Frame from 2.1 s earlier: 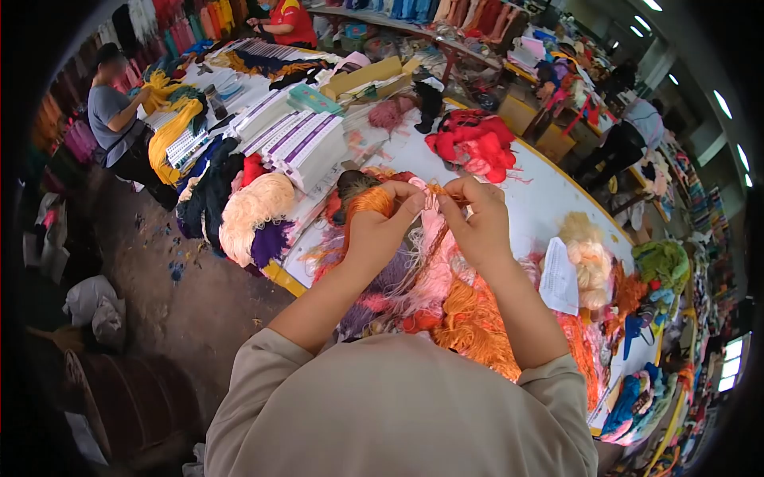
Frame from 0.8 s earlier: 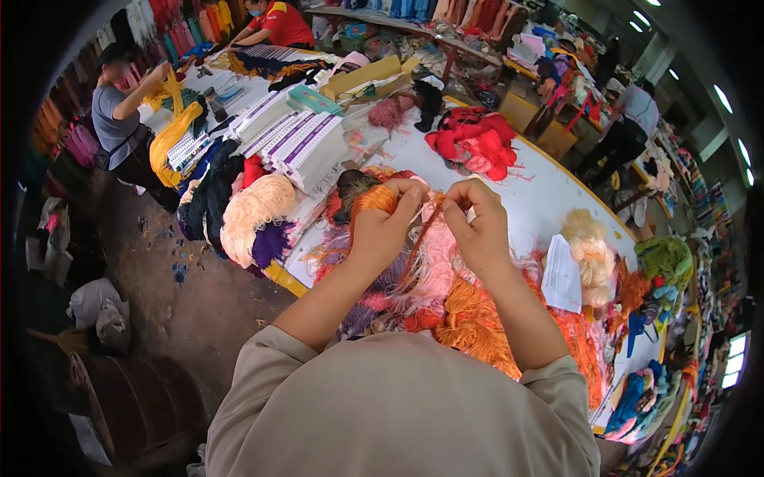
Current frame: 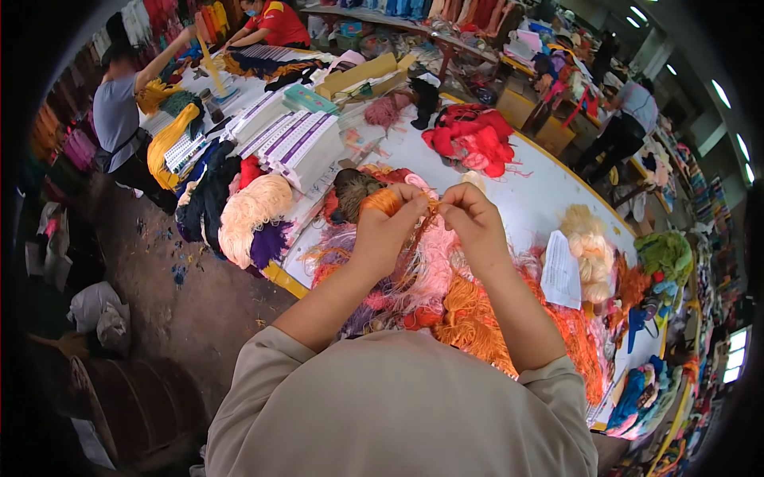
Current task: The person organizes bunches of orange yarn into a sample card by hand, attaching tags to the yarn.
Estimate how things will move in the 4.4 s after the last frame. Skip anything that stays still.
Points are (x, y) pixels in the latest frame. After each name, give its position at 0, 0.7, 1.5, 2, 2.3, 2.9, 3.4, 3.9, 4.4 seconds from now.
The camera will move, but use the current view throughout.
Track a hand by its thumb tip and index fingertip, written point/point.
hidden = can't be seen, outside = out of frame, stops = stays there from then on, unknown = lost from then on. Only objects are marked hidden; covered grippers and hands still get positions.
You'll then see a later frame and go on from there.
orange yarn hank: (384, 203) (398, 217) (307, 200) (267, 195) (264, 200) (268, 194) (200, 212) (410, 214) (428, 237)
left hand: (421, 200)/(423, 202) (417, 200)/(420, 211) (340, 176)/(342, 176) (265, 152)/(271, 158) (238, 145)/(243, 152) (255, 138)/(258, 140) (191, 135)/(191, 143) (449, 169)/(456, 175) (462, 224)/(464, 239)
right hand: (440, 213)/(443, 207) (457, 197)/(454, 202) (528, 219)/(528, 224) (604, 222)/(594, 223) (602, 239)/(592, 241) (613, 260)/(609, 254) (647, 270)/(643, 270) (558, 200)/(552, 202) (595, 198)/(591, 193)

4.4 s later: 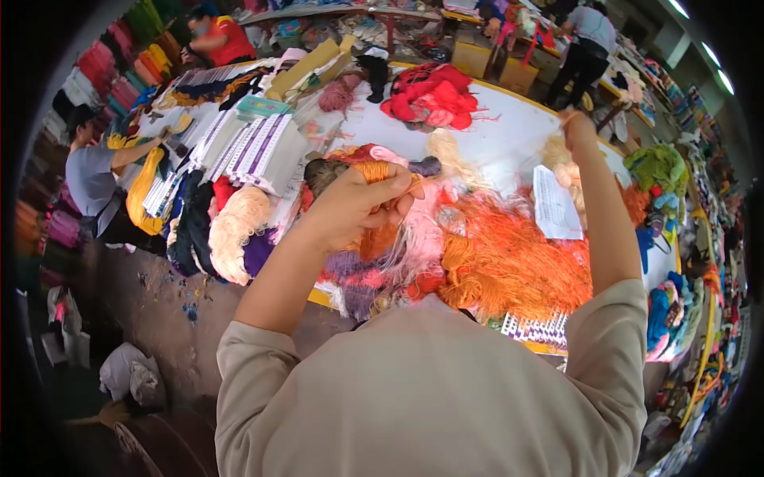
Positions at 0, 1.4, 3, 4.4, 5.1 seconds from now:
orange yarn hank: (377, 197) (339, 185) (216, 184) (409, 192) (363, 165)
left hand: (407, 174)/(416, 190) (320, 115)/(325, 135) (204, 107)/(204, 112) (431, 174)/(424, 195) (341, 126)/(339, 138)
right hand: (562, 119)/(557, 116) (532, 225)/(530, 229) (658, 281)/(656, 276) (521, 153)/(511, 165) (552, 209)/(554, 222)

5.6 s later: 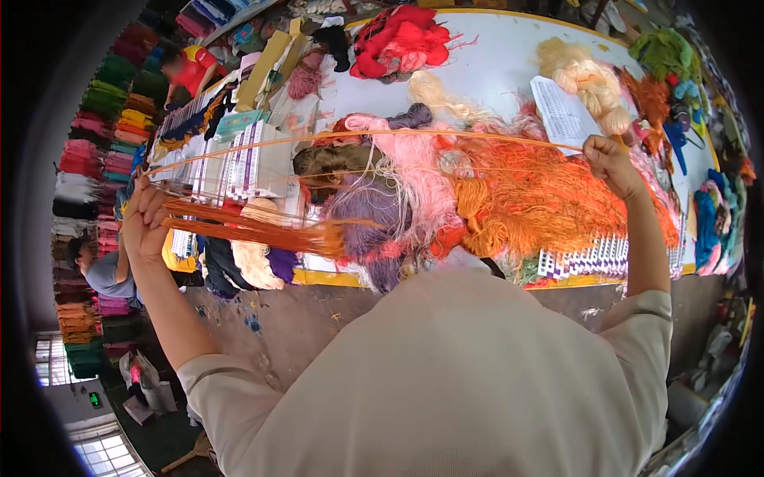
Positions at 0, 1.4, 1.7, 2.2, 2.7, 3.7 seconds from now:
orange yarn hank: (197, 215) (304, 217) (327, 197) (358, 171) (361, 178) (272, 201)
left hand: (138, 184)/(142, 183) (293, 165)/(326, 175) (309, 152)/(365, 187) (295, 160)/(368, 152) (326, 207)/(335, 209) (105, 205)/(107, 215)
right hand: (588, 148)/(591, 156) (441, 136)/(442, 126) (363, 196)/(317, 149) (370, 135)/(354, 138) (399, 158)/(391, 154) (480, 198)/(480, 197)

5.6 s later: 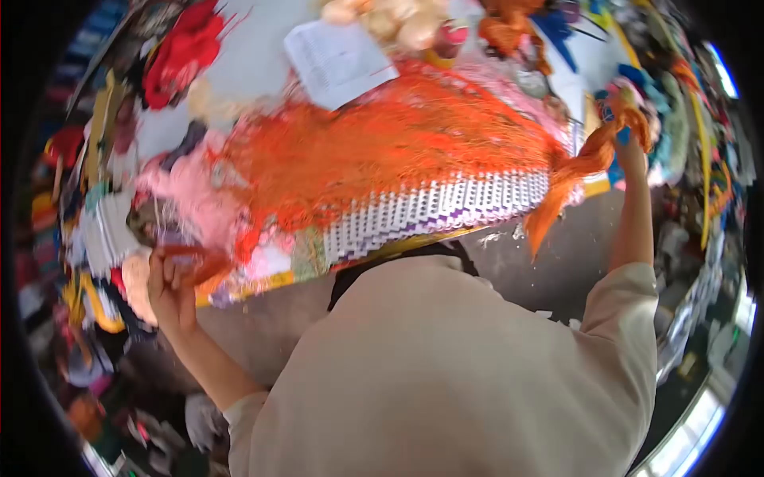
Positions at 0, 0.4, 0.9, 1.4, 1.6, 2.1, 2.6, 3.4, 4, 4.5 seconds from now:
orange yarn hank: (197, 262) (224, 267) (192, 259) (192, 252) (211, 259) (232, 262) (260, 286) (185, 316) (187, 278) (187, 270)
twisted orange yarn bundle: (585, 161) (569, 140) stops
thin bunch of orange strands: hidden hidden hidden hidden hidden hidden hidden hidden (317, 235) (501, 199)
left hand: (155, 261)/(161, 254) (184, 293)/(194, 292) (173, 247)/(198, 225) (190, 246)/(217, 228) (194, 243)/(222, 229) (232, 252)/(264, 241) (255, 276)/(281, 250) (171, 304)/(186, 291) (148, 261)/(154, 266) (113, 282)/(114, 273)
right hand: (611, 137)/(623, 125) (375, 240)/(359, 231) (252, 194)/(255, 190) (219, 246)/(221, 248) (233, 242)/(235, 244) (269, 250)/(270, 253) (283, 275)/(283, 276) (192, 310)/(193, 306) (368, 235)/(363, 235) (618, 179)/(613, 178)

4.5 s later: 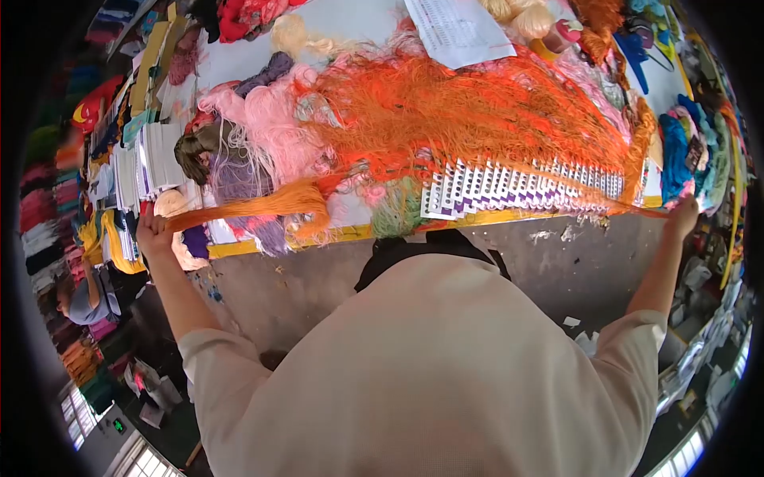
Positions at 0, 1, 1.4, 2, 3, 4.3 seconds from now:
orange yarn hank: (245, 207) (346, 199) (345, 199) (342, 200) (332, 194) (329, 176)
thin bunch of orange strands: (585, 191) (507, 179) (510, 180) (505, 185) (416, 190) hidden
left hand: (148, 208)/(153, 198) (421, 190)/(423, 195) (414, 193)/(417, 195) (415, 190)/(413, 194) (358, 189)/(359, 194) (329, 154)/(363, 148)
right hand: (682, 192)/(678, 190) (430, 188)/(433, 185) (429, 190)/(433, 187) (428, 192)/(431, 190) (428, 202)/(433, 188) (359, 181)/(355, 177)

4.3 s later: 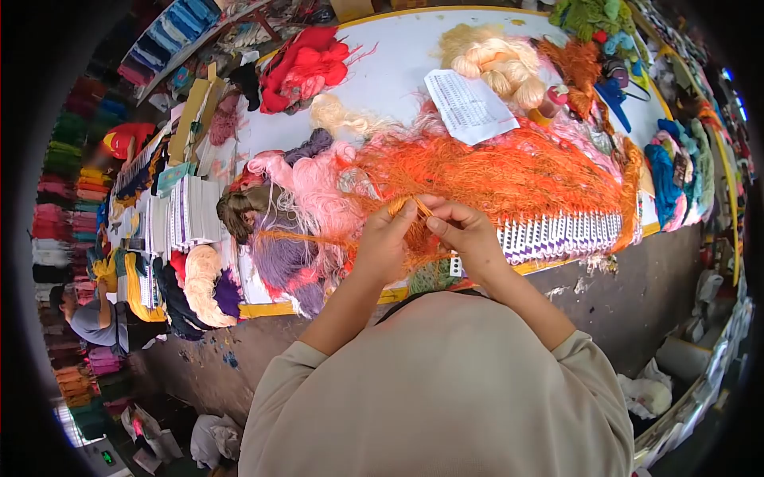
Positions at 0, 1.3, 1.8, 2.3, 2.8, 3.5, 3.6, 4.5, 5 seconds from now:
orange yarn hank: (408, 221) (417, 228) (412, 218) (321, 237) (327, 252) (405, 247) (407, 246) (407, 244) (402, 241)
thin bunch of orange strands: hidden hidden hidden (525, 202) (554, 219) (534, 220) (535, 220) (531, 231) (474, 244)
white and purple punched sample card: (457, 265) (457, 265) (457, 265) (457, 265) (457, 265) (475, 256) (476, 256) (470, 260) (468, 261)
left hand: (412, 202)/(433, 201) (416, 203)/(440, 197) (422, 202)/(435, 203) (263, 215)/(266, 217) (294, 234)/(303, 228) (470, 247)/(469, 251) (471, 247)/(470, 251) (462, 245)/(468, 245) (448, 245)/(452, 255)
right hand: (431, 224)/(427, 222) (434, 220)/(433, 219) (445, 210)/(441, 218) (612, 187)/(605, 188) (598, 200)/(594, 199) (474, 243)/(475, 241) (474, 244)/(476, 242) (475, 247)/(473, 245) (472, 253)/(473, 241)

